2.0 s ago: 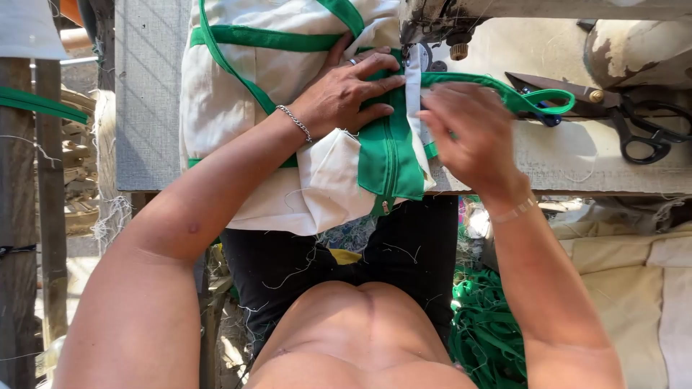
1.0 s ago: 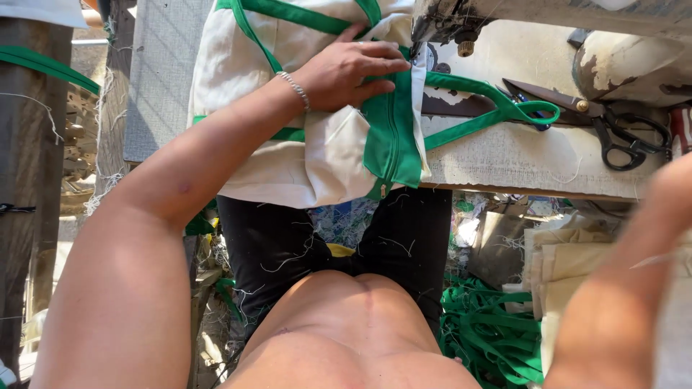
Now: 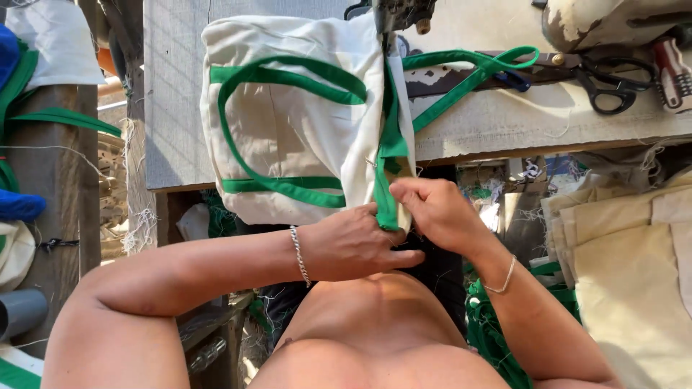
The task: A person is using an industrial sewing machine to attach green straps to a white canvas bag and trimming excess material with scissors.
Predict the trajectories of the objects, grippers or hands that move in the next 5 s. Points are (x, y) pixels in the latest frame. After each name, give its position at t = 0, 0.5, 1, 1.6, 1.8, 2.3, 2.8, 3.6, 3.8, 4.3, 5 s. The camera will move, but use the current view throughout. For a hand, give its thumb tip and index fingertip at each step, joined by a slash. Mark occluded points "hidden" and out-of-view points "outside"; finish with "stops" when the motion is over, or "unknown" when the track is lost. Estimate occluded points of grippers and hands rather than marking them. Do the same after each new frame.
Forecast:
white canvas bag with green straps: (314, 124) (299, 108) (299, 113) (290, 112) (294, 112) (296, 113) (291, 114) (279, 115) (282, 113) (288, 119) (288, 125)
left hand: (394, 255)/(412, 256) (315, 176)/(313, 132) (359, 167)/(360, 122) (360, 163)/(382, 146) (401, 184)/(396, 126) (365, 167)/(382, 144) (389, 186)/(394, 148) (359, 186)/(378, 153) (372, 184)/(391, 151) (373, 194)/(391, 159) (373, 194)/(390, 169)
right hand: (398, 188)/(390, 204) (379, 194)/(385, 187) (390, 190)/(395, 193) (380, 190)/(377, 186) (395, 185)/(384, 184) (395, 191)/(382, 187) (399, 191)/(405, 158) (450, 73)/(463, 43) (390, 157)/(415, 182) (387, 177)/(394, 176) (388, 176)/(394, 155)

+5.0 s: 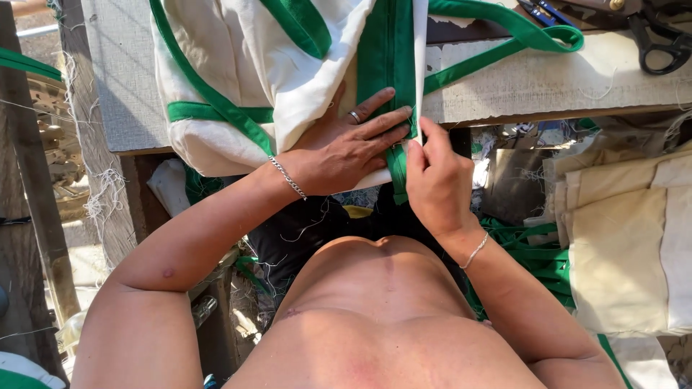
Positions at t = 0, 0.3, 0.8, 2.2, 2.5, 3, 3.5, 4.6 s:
left hand: (390, 161)/(414, 134) (388, 169)/(409, 158) (394, 139)/(382, 132) (384, 142)/(365, 139) (384, 144)/(364, 140) (383, 140)/(372, 139) (385, 143)/(363, 142) (392, 138)/(409, 118)
right hand: (414, 144)/(423, 118) (404, 148)/(401, 142) (421, 163)/(412, 158) (499, 102)/(529, 114) (425, 131)/(416, 102) (470, 151)/(477, 119) (595, 58)/(588, 50) (406, 157)/(394, 147)

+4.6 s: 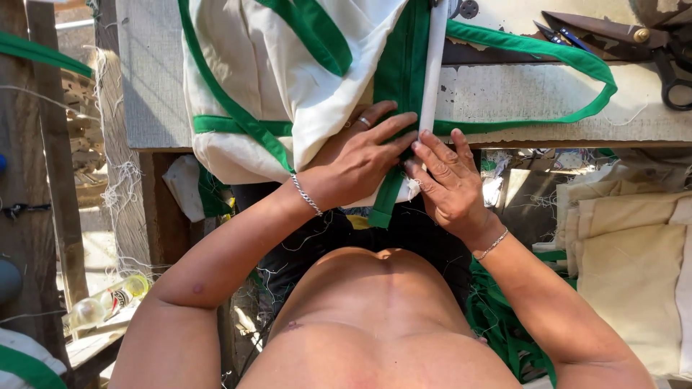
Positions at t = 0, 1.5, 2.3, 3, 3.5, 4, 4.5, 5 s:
left hand: (401, 155)/(420, 137) (404, 173)/(421, 131) (406, 173)/(429, 139) (405, 228)/(418, 137) (395, 151)/(416, 142) (399, 156)/(414, 133) (408, 178)/(417, 145) (460, 139)/(487, 103)
right hand: (414, 175)/(402, 164) (419, 176)/(407, 169) (416, 174)/(410, 167) (428, 155)/(418, 150) (421, 158)/(412, 153) (419, 151)/(416, 146) (423, 153)/(414, 150) (426, 179)/(427, 150)

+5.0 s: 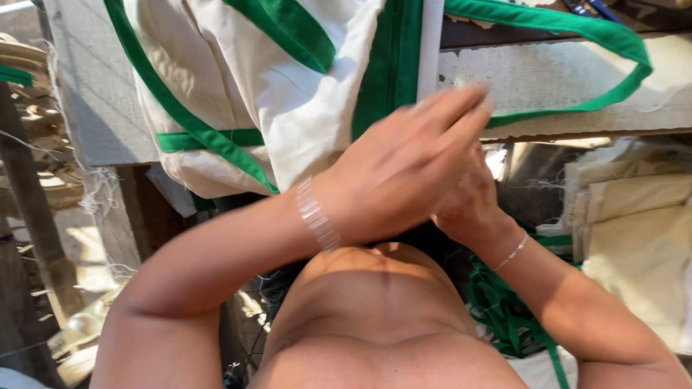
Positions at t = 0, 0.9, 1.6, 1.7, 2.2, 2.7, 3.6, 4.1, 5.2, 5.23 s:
white canvas bag with green straps: (294, 84) (292, 89) (299, 95) (302, 95) (309, 60) (308, 64) (300, 54) outside outside outside
left hand: (458, 149)/(489, 107) (435, 102)/(453, 22) (424, 120)/(429, 62) (419, 129)/(430, 75) (407, 144)/(430, 108) (406, 151)/(422, 117) (394, 159)/(421, 122) (384, 74)/(419, 41) (320, 3)/outside outside
right hand: (421, 181)/(421, 150) (424, 174)/(408, 164) (432, 169)/(433, 173) (435, 169)/(428, 167) (448, 160)/(434, 153) (446, 136)/(434, 135) (445, 145)/(426, 133) (434, 62)/(430, 61) (427, 19)/(440, 26) (428, 20)/(440, 26)

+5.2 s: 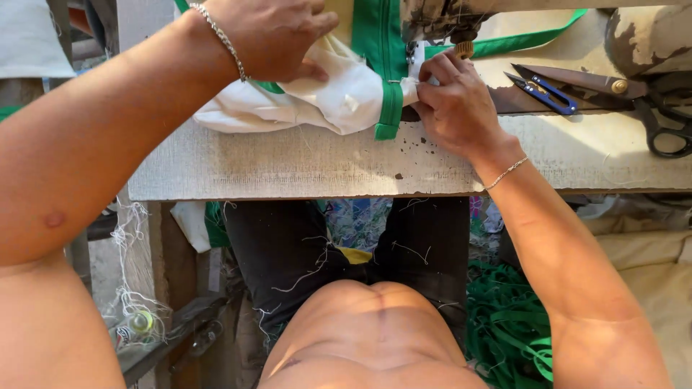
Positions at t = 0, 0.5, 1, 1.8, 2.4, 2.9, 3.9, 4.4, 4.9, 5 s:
white canvas bag with green straps: (308, 49) (288, 53) (273, 65) (284, 83) (295, 119) (294, 103) (287, 106) (289, 115) stops
left hand: (324, 70)/(316, 30) (317, 90)/(309, 101) (347, 162)/(332, 168) (204, 168)/(181, 156) (345, 134)/(334, 119) (374, 130)/(351, 120) (386, 164)/(395, 146) (404, 207)/(380, 184) (375, 202)/(365, 194) (376, 203)/(366, 205)
right hand: (410, 94)/(420, 99) (542, 189)/(569, 162) unknown

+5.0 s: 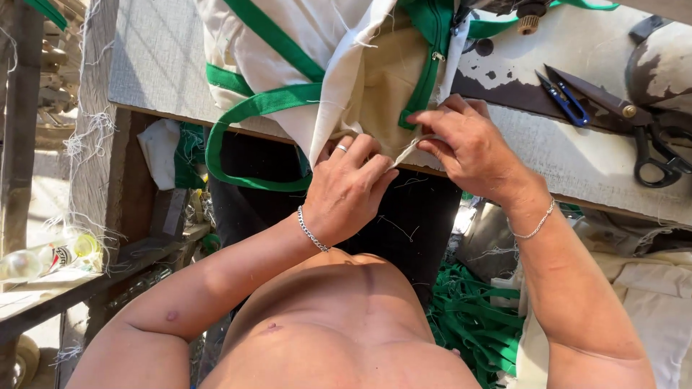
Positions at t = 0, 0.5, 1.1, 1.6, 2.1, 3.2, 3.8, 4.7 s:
white canvas bag with green straps: (327, 59) (333, 50) (334, 43) (328, 38) (329, 37) (328, 38) (327, 52) (322, 38)
left hand: (394, 171)/(384, 170) (387, 195)/(386, 184) (378, 182)/(374, 188) (389, 183)/(372, 193) (414, 134)/(437, 101) (411, 148)/(440, 118) (423, 156)/(457, 123) (417, 131)/(448, 78)
right hand: (411, 147)/(412, 130) (406, 170)/(412, 163) (390, 160)/(402, 150) (385, 174)/(376, 159) (409, 182)/(405, 169) (401, 187)/(401, 171) (414, 186)/(408, 174) (407, 184)/(401, 171)

